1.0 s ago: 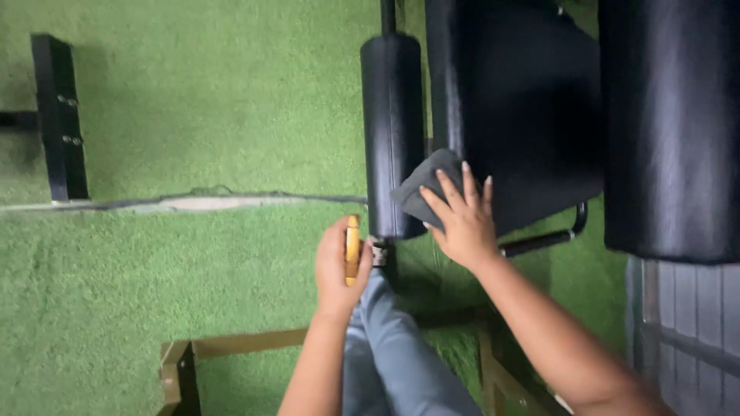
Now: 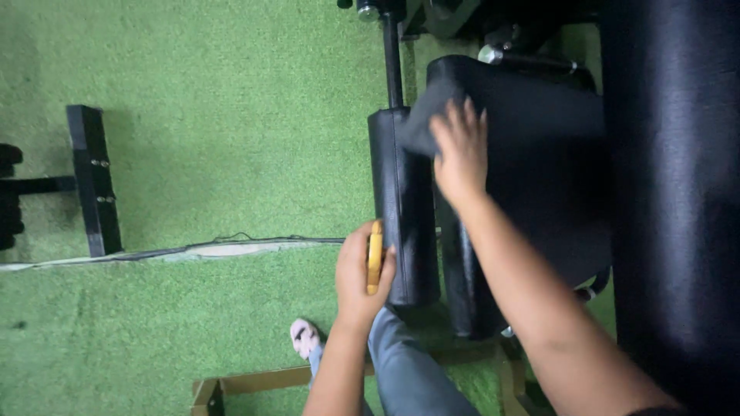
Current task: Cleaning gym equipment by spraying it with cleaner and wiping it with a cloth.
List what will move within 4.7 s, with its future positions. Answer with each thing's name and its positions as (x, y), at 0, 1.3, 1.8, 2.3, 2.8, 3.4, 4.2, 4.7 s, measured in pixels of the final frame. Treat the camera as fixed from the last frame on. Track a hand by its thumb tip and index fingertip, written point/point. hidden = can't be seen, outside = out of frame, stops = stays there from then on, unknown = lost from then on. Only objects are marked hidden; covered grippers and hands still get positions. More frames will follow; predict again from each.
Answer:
orange spray bottle: (373, 260) (296, 187) (376, 84) (452, 63) (444, 25) (432, 6) (416, 5) outside
dark grey cloth: (430, 119) (512, 135) outside (684, 108) (604, 17) outside (696, 6) (655, 43)
left hand: (390, 250)/(374, 226) (326, 186)/(327, 130) (410, 88)/(431, 37) (496, 52)/(495, 33) (470, 21)/outside (454, 10)/outside (441, 7)/outside outside
right hand: (438, 157)/(433, 122) (593, 166)/(569, 126) outside outside (539, 12)/outside outside outside outside/(710, 20)

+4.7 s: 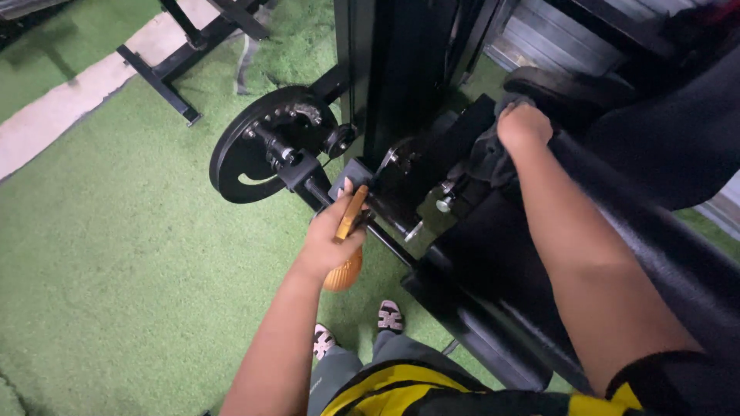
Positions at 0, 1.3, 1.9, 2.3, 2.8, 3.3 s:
dark grey cloth: (497, 144) (413, 203) (408, 217) (402, 250) (397, 253) (431, 201)
right hand: (509, 107)/(516, 118) (385, 247)/(378, 232) (400, 249)/(394, 239) (441, 218)/(411, 214) (426, 213)/(390, 204) (432, 210)/(432, 195)

